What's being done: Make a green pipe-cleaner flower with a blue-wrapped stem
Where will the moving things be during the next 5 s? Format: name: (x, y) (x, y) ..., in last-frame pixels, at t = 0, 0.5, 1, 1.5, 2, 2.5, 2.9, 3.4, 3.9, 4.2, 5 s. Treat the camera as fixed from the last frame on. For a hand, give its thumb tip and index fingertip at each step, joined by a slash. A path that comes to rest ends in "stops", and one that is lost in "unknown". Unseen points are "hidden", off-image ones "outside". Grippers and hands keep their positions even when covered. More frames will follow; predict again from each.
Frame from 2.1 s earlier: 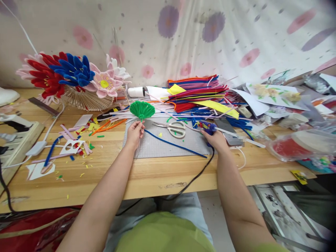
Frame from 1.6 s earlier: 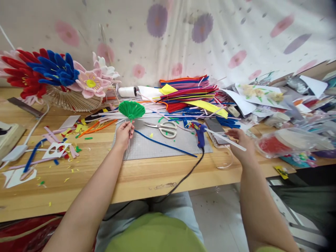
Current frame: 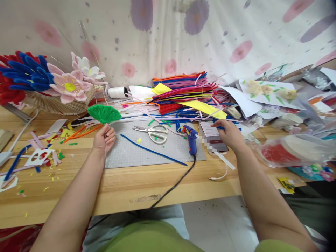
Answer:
green pipe-cleaner flower on a wire stem: (104, 115) (102, 117) (102, 117) (104, 118) (105, 119) (115, 119) (120, 119) (131, 121) (128, 121) stops
long blue pipe cleaner: (153, 152) (153, 152) (153, 152) (153, 152) (150, 151) (160, 149) (150, 144) hidden hidden hidden hidden
left hand: (109, 123)/(106, 132) (109, 125)/(104, 134) (110, 122)/(108, 134) (109, 125)/(114, 129) (110, 127)/(113, 128) (120, 129)/(122, 131) (121, 130)/(127, 130) (131, 134)/(133, 136) (128, 132)/(132, 135) (129, 134)/(131, 134) (131, 138)/(132, 137)
right hand: (222, 130)/(212, 124) (226, 134)/(217, 129) (230, 139)/(221, 133) (212, 150)/(207, 152) (152, 146)/(152, 143) (140, 135)/(141, 133) (134, 138)/(134, 136) (135, 133)/(136, 131) (134, 129)/(135, 129) (131, 130)/(132, 129) (132, 131)/(133, 131)

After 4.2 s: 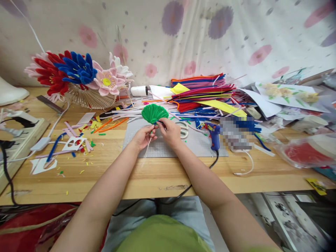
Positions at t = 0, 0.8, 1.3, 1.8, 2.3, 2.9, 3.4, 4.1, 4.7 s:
green pipe-cleaner flower on a wire stem: (155, 115) (155, 116) (151, 113) (141, 112) (135, 111) (131, 115) (130, 113) (115, 113) (119, 110)
long blue pipe cleaner: hidden hidden hidden (184, 150) (177, 149) (172, 146) (170, 147) (160, 142) (163, 142)
left hand: (155, 126)/(157, 126) (156, 130)/(158, 129) (152, 122)/(152, 126) (152, 122)/(153, 119) (144, 120)/(146, 121) (142, 120)/(144, 120) (141, 118)/(142, 118) (128, 115)/(129, 117) (135, 118)/(133, 115)
right hand: (159, 122)/(157, 122) (158, 123)/(157, 124) (156, 125)/(155, 124) (157, 124)/(157, 125) (147, 132)/(148, 128) (148, 133)/(146, 132) (149, 134)/(146, 134) (147, 137)/(147, 137) (153, 135)/(155, 141)

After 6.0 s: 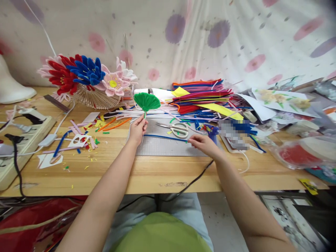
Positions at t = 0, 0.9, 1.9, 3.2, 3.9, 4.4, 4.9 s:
green pipe-cleaner flower on a wire stem: (147, 103) (166, 115) (167, 115) (158, 115) (149, 114) (131, 113) (132, 113)
pair of orange pipe cleaners: (114, 124) (117, 124) (100, 100) (148, 136) stops
left hand: (148, 120)/(148, 114) (108, 131)/(106, 130) (88, 112)/(90, 115) (137, 124)/(136, 125) (153, 123)/(154, 126) (140, 122)/(141, 122) (144, 126)/(142, 122)
right hand: (187, 140)/(188, 143) (157, 125)/(158, 127) (157, 125)/(158, 127) (153, 128)/(153, 127) (150, 127)/(150, 132) (161, 138)/(161, 138) (208, 139)/(214, 140)

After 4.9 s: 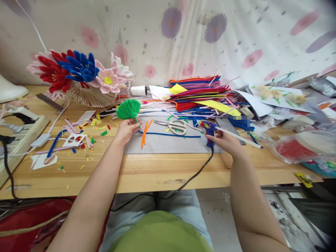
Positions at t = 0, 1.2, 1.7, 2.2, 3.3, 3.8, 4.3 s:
green pipe-cleaner flower on a wire stem: (129, 111) (146, 108) (149, 111) stops
blue hot glue gun: (210, 130) (170, 122) (170, 122) (170, 122) (168, 124) stops
left hand: (140, 124)/(139, 120) (145, 126)/(147, 120) (146, 127)/(145, 123) (145, 127)/(144, 124) (143, 128)/(140, 127) stops
right hand: (205, 135)/(211, 136) (162, 124)/(165, 131) (161, 124)/(165, 131) (161, 124)/(165, 131) (159, 127)/(162, 132) stops

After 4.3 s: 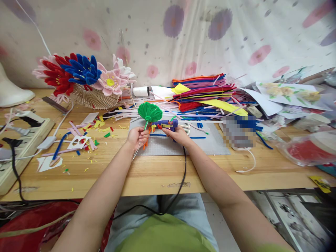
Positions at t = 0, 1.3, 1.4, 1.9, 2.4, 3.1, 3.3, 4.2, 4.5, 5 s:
green pipe-cleaner flower on a wire stem: (150, 113) (146, 113) (146, 113) (144, 112) (142, 112) (143, 113) stops
blue hot glue gun: (171, 125) (168, 125) (169, 125) (222, 124) (220, 130) stops
left hand: (145, 131)/(142, 129) (145, 129)/(140, 129) (144, 129)/(140, 129) (142, 129)/(142, 125) (142, 129)/(138, 127) (142, 131)/(141, 123) (142, 131)/(142, 123) (143, 126)/(144, 122) stops
right hand: (162, 129)/(164, 131) (160, 129)/(162, 132) (160, 129)/(163, 133) (212, 123)/(213, 128) (212, 135)/(223, 133) (152, 127)/(152, 126) (158, 127)/(157, 124) (149, 128)/(150, 127) stops

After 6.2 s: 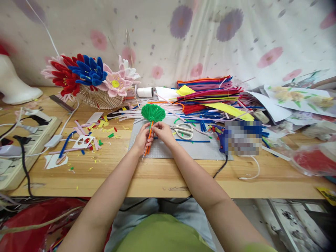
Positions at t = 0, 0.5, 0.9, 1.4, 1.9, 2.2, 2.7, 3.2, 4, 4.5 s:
green pipe-cleaner flower on a wire stem: (153, 114) (152, 114) (152, 113) (152, 113) (151, 112) (159, 107) (161, 101) (162, 98) (153, 99) (152, 99)
pair of orange pipe cleaners: (150, 137) (148, 137) (148, 138) (148, 137) (147, 137) (150, 135) (153, 133) stops
left hand: (151, 130)/(152, 123) (151, 129)/(151, 123) (152, 129)/(151, 122) (152, 128)/(151, 122) (150, 126)/(150, 123) (152, 129)/(157, 129) (157, 133)/(160, 133) (155, 132)/(161, 129) (155, 134)/(159, 129) (157, 140)/(162, 131)
right hand: (151, 127)/(153, 128) (150, 121)/(153, 125) (148, 119)/(152, 123) (149, 118)/(152, 123) (148, 119)/(151, 123) (154, 115)/(157, 117) (157, 111)/(160, 112) (157, 108)/(159, 110) (152, 111)/(153, 112) (152, 110)/(154, 111)

